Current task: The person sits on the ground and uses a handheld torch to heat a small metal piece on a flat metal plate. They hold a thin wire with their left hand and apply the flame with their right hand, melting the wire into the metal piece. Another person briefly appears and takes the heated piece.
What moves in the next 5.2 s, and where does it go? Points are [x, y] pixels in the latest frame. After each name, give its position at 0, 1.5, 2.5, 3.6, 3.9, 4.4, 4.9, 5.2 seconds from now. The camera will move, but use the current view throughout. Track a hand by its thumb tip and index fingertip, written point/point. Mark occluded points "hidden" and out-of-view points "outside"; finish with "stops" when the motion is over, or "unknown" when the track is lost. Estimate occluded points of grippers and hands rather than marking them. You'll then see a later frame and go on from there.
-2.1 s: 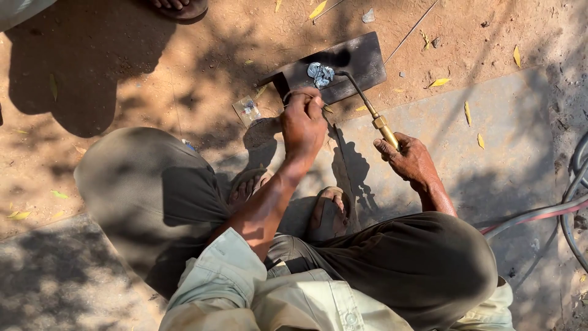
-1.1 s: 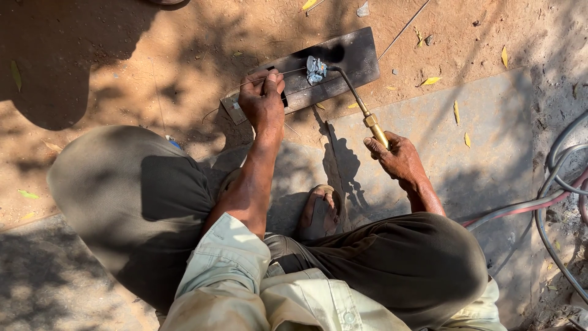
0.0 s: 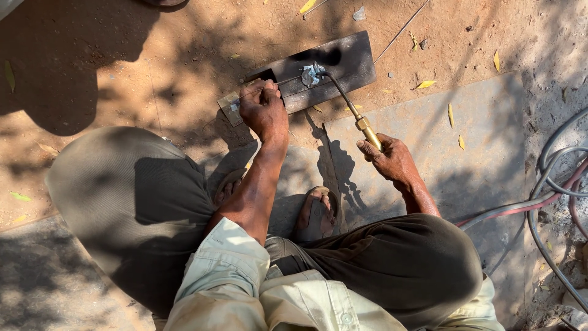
thin metal wire: [266, 87] [262, 82] [255, 67] [258, 70] [260, 69] [262, 69] [266, 67] [267, 67]
small crumpled silvery metal piece: [312, 74] [307, 65] [308, 60] [304, 55] [305, 57] [304, 51] stops
left hand: [268, 77]/[265, 77] [266, 73]/[261, 71] [261, 58]/[259, 56] [268, 60]/[264, 53] [270, 64]/[266, 57] [273, 61]/[268, 54] [278, 62]/[275, 56] [279, 63]/[276, 57]
right hand: [359, 144]/[365, 154] [351, 140]/[359, 149] [350, 135]/[357, 145] [355, 135]/[362, 146] [356, 136]/[361, 147] [355, 135]/[362, 144] stops

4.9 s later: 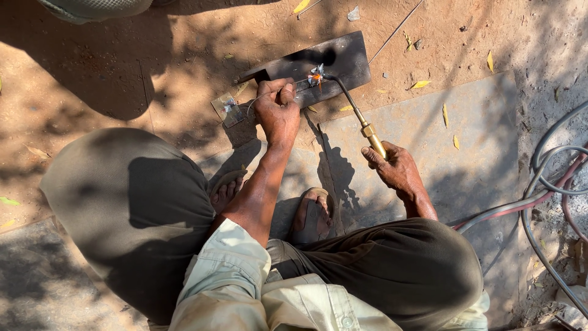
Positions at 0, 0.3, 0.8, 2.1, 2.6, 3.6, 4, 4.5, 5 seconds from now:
left hand: [290, 84]/[287, 79] [291, 84]/[288, 79] [285, 84]/[281, 79] [278, 81]/[272, 78] [281, 84]/[277, 78] [286, 85]/[284, 80] [288, 86]/[287, 80] [288, 83]/[288, 79] [290, 77]/[288, 72]

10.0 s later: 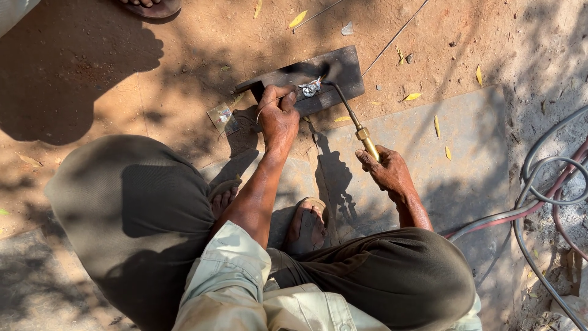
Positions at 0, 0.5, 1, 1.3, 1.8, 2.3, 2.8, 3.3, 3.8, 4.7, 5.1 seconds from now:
thin metal wire: [280, 96] [280, 95] [277, 94] [278, 95] [278, 97] [269, 99] stops
left hand: [293, 87]/[294, 83] [296, 83]/[295, 80] [291, 86]/[288, 84] [291, 89]/[291, 86] [291, 92]/[291, 87] [275, 91]/[275, 87] [279, 85]/[277, 82] [279, 87]/[279, 83] [284, 86]/[282, 84] [281, 86]/[280, 83] [277, 87]/[277, 84]

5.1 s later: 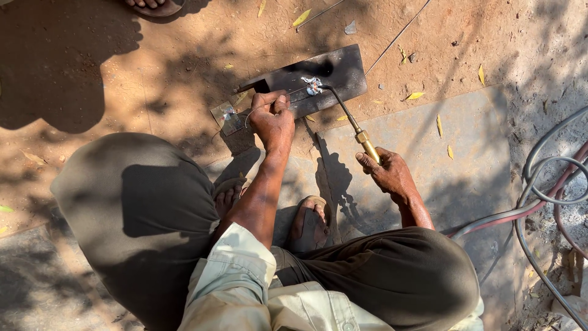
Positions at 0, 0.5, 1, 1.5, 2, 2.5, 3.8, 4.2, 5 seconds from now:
thin metal wire: [275, 99] [273, 99] [275, 100] [278, 103] [275, 104] [272, 102] [254, 90] [268, 94] [262, 104]
left hand: [283, 92]/[283, 90] [282, 92]/[281, 88] [286, 89]/[285, 85] [289, 93]/[288, 89] [284, 97]/[283, 95] [281, 97]/[280, 96] [258, 83]/[260, 81] [277, 89]/[279, 85] [275, 95]/[272, 93]

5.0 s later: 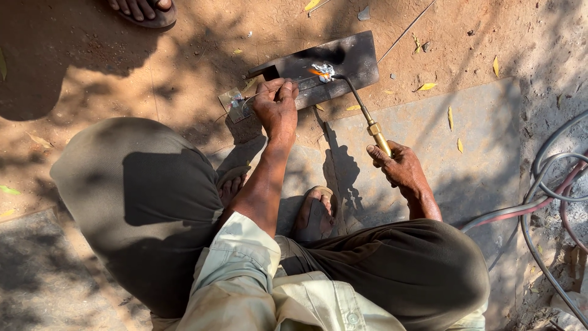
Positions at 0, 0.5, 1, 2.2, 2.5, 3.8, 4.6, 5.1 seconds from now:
brass gas torch: [374, 129] [372, 129] [376, 127] [372, 130] [373, 128] [378, 123] [375, 117] [371, 119]
left hand: [289, 80]/[286, 78] [298, 82]/[296, 79] [299, 80]/[296, 77] [298, 79]/[298, 75] [301, 80]/[298, 77] [301, 78]/[299, 74] [302, 78]/[299, 74] [290, 74]/[287, 70]
right hand: [370, 149]/[374, 158] [369, 149]/[373, 157] [371, 146]/[375, 155] [369, 149]/[374, 159] [369, 148]/[374, 157] [373, 141]/[376, 151] [371, 136]/[375, 147] [368, 140]/[373, 151]

